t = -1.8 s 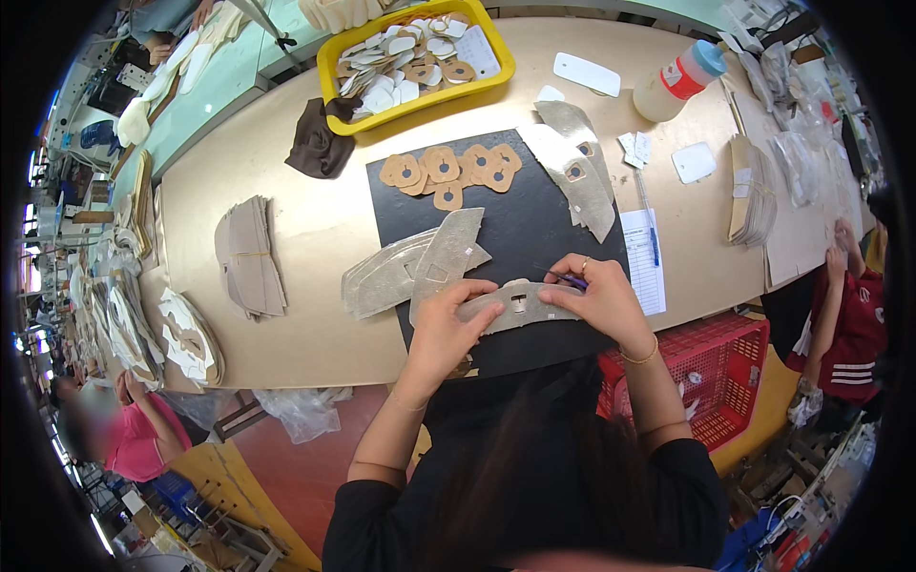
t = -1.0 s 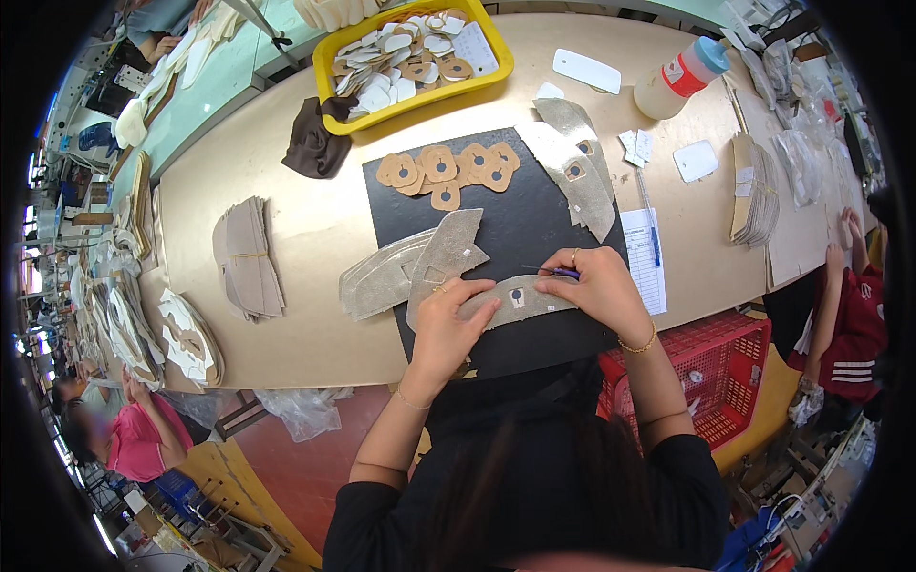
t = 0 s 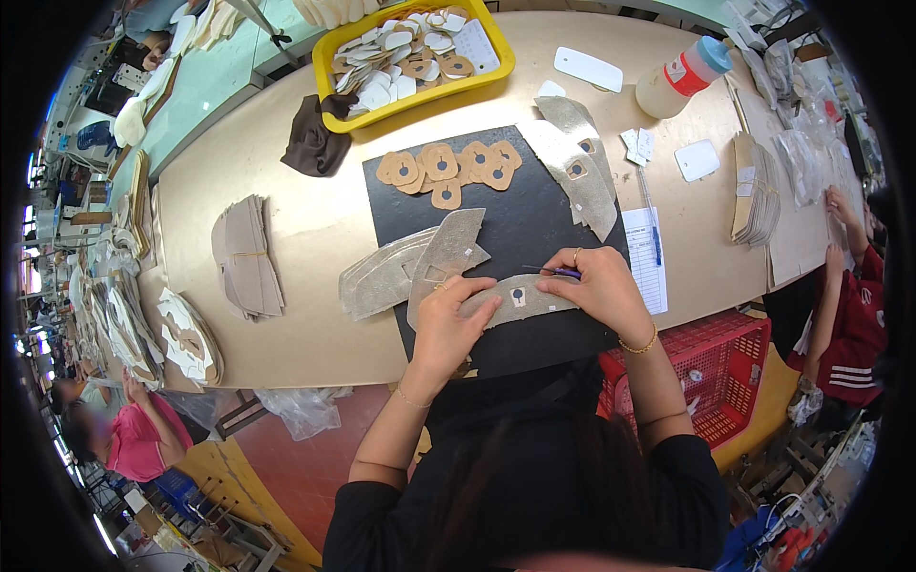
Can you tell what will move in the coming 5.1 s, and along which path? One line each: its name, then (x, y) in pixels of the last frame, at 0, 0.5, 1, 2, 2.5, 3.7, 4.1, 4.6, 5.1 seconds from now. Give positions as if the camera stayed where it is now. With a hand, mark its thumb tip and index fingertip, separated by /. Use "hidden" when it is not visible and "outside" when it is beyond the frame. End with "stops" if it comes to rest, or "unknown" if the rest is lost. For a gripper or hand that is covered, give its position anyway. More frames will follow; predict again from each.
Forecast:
gold curved leather piece with cutout: (518, 297) (518, 298) (518, 297) (524, 305) (515, 297) (525, 312) (526, 319) (527, 314) (520, 302)
left hand: (499, 302)/(491, 285) (497, 302)/(491, 286) (497, 299)/(490, 282) (499, 306)/(490, 302) (491, 301)/(487, 285) (503, 316)/(496, 309) (503, 325)/(496, 320) (502, 317)/(496, 310) (498, 304)/(494, 284)
right hand: (541, 284)/(551, 271) (541, 285)/(550, 270) (540, 284)/(550, 270) (541, 293)/(549, 282) (536, 281)/(545, 269) (546, 294)/(553, 283) (547, 302)/(553, 292) (549, 298)/(556, 288) (543, 292)/(554, 281)

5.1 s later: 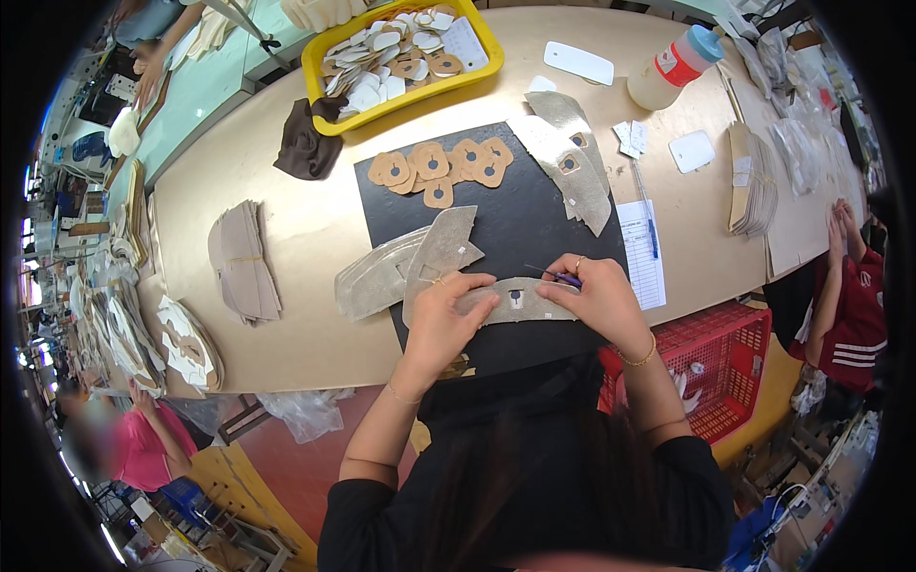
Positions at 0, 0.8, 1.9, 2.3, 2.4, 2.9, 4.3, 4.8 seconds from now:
gold curved leather piece with cutout: (517, 299) (514, 297) (515, 297) (515, 297) (514, 297) (516, 296) (538, 279) (569, 162)
purple thread snips: (560, 277) (558, 272) (557, 270) (556, 270) (555, 270) (554, 272) (602, 256) (604, 220)
small tan patch with keyhole: (515, 296) (515, 296) (515, 296) (515, 296) (515, 296) (515, 296) (537, 278) (568, 159)
left hand: (495, 302)/(490, 282) (495, 302)/(492, 282) (495, 301)/(491, 281) (497, 299)/(491, 281) (497, 300)/(491, 281) (497, 305)/(498, 285) (452, 299)/(428, 259) (444, 286)/(425, 264)
right hand: (540, 289)/(551, 277) (537, 285)/(549, 276) (538, 284)/(549, 276) (538, 284)/(550, 274) (538, 285)/(550, 275) (538, 285)/(549, 274) (572, 262)/(577, 256) (574, 217)/(581, 198)

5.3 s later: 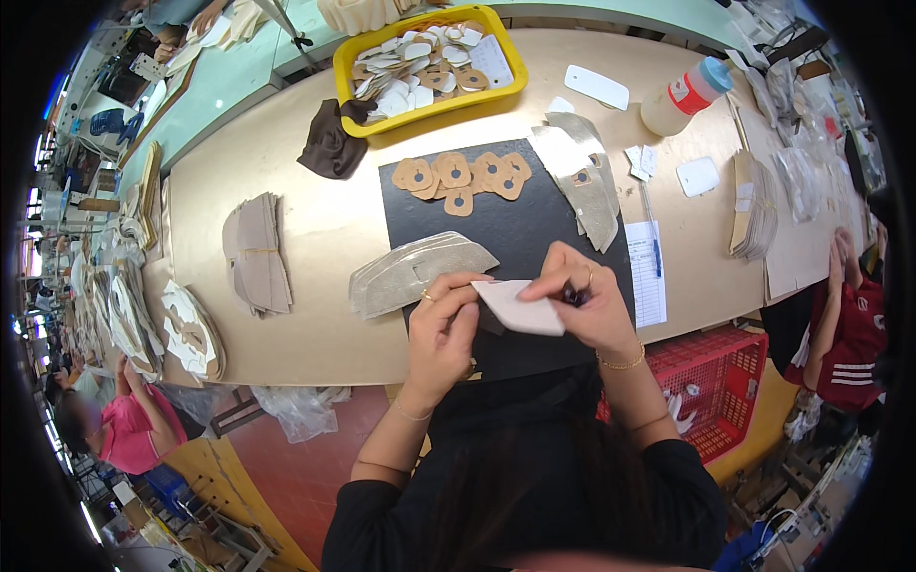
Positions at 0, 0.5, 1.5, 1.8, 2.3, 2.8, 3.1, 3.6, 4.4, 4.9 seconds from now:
gold curved leather piece with cutout: (504, 305) (497, 316) (501, 317) (504, 317) (508, 318) (513, 314) (517, 316) (519, 319) (519, 299) (505, 311)
purple thread snips: (572, 295) (553, 296) (550, 306) (544, 302) (546, 297) (548, 302) (548, 302) (556, 304) (561, 213) (517, 173)
left hand: (476, 305)/(494, 291) (491, 317)/(499, 304) (498, 321)/(508, 306) (500, 320)/(510, 310) (505, 323)/(512, 307) (506, 327)/(510, 307) (507, 329)/(512, 310) (510, 332)/(517, 313) (491, 321)/(501, 305) (485, 326)/(478, 283)
right hand: (528, 308)/(519, 290) (534, 312)/(542, 283) (530, 323)/(547, 299) (531, 314)/(547, 298) (538, 309)/(551, 290) (544, 312)/(550, 295) (546, 312)/(550, 298) (547, 315)/(553, 305) (537, 218)/(540, 206) (516, 185)/(514, 163)

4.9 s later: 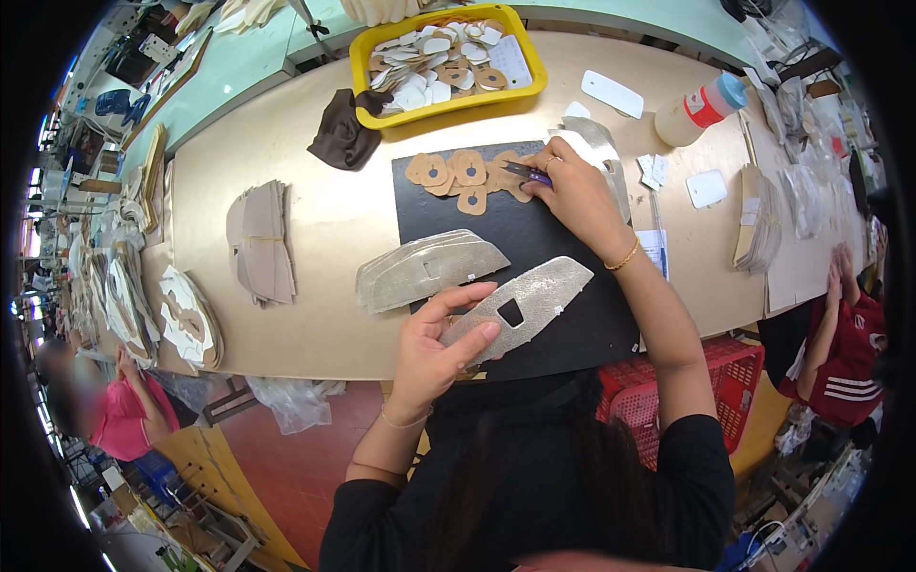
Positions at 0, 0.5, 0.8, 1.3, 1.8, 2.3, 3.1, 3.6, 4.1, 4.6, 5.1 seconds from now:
gold curved leather piece with cutout: (515, 312) (529, 331) (534, 337) (542, 367) (538, 346) (542, 311) (544, 310) (542, 298) stops
purple thread snips: (530, 174) (548, 214) (554, 233) (562, 286) (594, 305) (598, 302) (595, 297) (586, 282) stops
small tan patch with keyhole: (520, 189) (536, 226) (537, 245) (541, 289) stops
small tan patch with keyhole: hidden (541, 195) (542, 209) (541, 220) stops
left hand: (495, 326)/(489, 282) (512, 339)/(517, 306) (516, 345)/(524, 313) (529, 374)/(540, 347) (525, 351)/(534, 325) (527, 316)/(524, 278) (523, 317)/(519, 283) (522, 307)/(518, 286) stops
right hand: (528, 187)/(527, 164) (537, 221)/(536, 203) (539, 240)/(535, 218) (542, 289)/(549, 268) (559, 324)/(577, 311) (567, 312)/(578, 296) (568, 309)/(579, 290) (563, 294)/(576, 276) stops

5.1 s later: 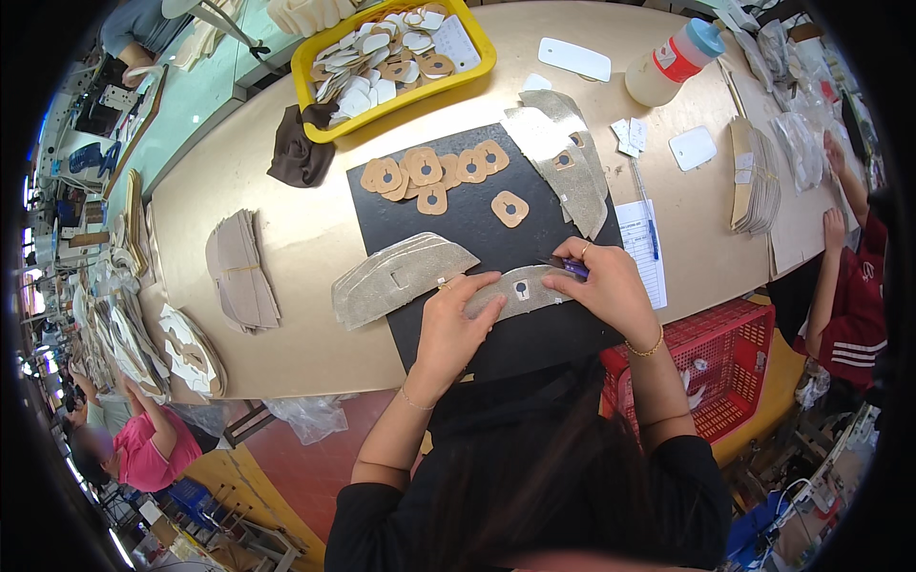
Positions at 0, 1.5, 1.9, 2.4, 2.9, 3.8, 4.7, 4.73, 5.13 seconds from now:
gold curved leather piece with cutout: (522, 289) (522, 290) (528, 286) (546, 223) (539, 152) stops
gold curved leather piece with cutout: (398, 279) (398, 279) (398, 279) (407, 273) (409, 272) (482, 292) (474, 325) stops
purple thread snips: (568, 266) (560, 264) (560, 264) (638, 217) (608, 226) (566, 289) (514, 306) (514, 306) (512, 299)
small tan patch with keyhole: (521, 287) (521, 287) (535, 261) (555, 220) (536, 149) stops
left hand: (505, 300)/(498, 276) (502, 307)/(506, 282) (511, 329)/(527, 296) (415, 289)/(392, 262) (401, 287)/(387, 281) (459, 308)/(461, 283) (473, 321)/(486, 309) (473, 321)/(487, 309) (476, 314)/(490, 302)
right hand: (547, 281)/(562, 259) (544, 279)/(560, 260) (544, 278)/(562, 260) (604, 212)/(603, 204) (593, 213)/(587, 200) (520, 298)/(519, 287) (517, 322)/(519, 298) stops

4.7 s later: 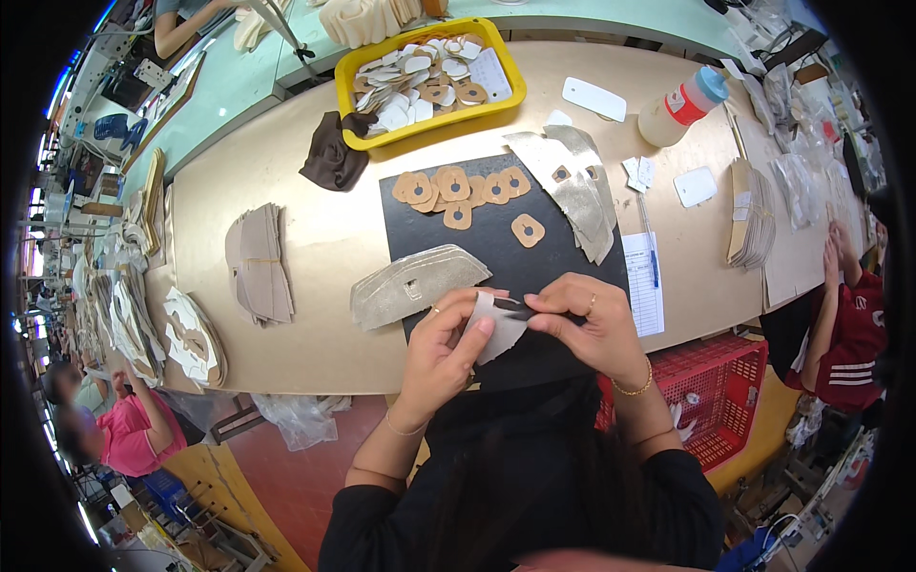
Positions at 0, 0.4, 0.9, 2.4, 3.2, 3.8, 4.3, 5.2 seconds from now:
gold curved leather piece with cutout: (490, 325) (494, 319) (504, 316) (509, 332) (513, 334) (503, 306) (504, 317) (521, 337)
purple thread snips: (527, 310) (526, 304) (541, 291) (537, 324) (536, 326) (581, 253) (555, 237) (578, 312)
small tan patch with keyhole: (528, 230) (528, 230) (528, 230) (528, 230) (528, 230) (528, 230) (527, 246) (523, 296)
left hand: (489, 322)/(502, 312) (492, 315)/(505, 306) (498, 325)/(507, 309) (500, 343)/(515, 330) (502, 344)/(518, 333) (474, 320)/(488, 311) (484, 336)/(480, 294) (507, 339)/(511, 326)
right hand: (529, 326)/(532, 304) (528, 320)/(531, 297) (541, 306)/(544, 278) (543, 332)/(539, 309) (543, 331)/(539, 313) (550, 261)/(560, 223) (530, 244)/(534, 230) (553, 333)/(554, 317)

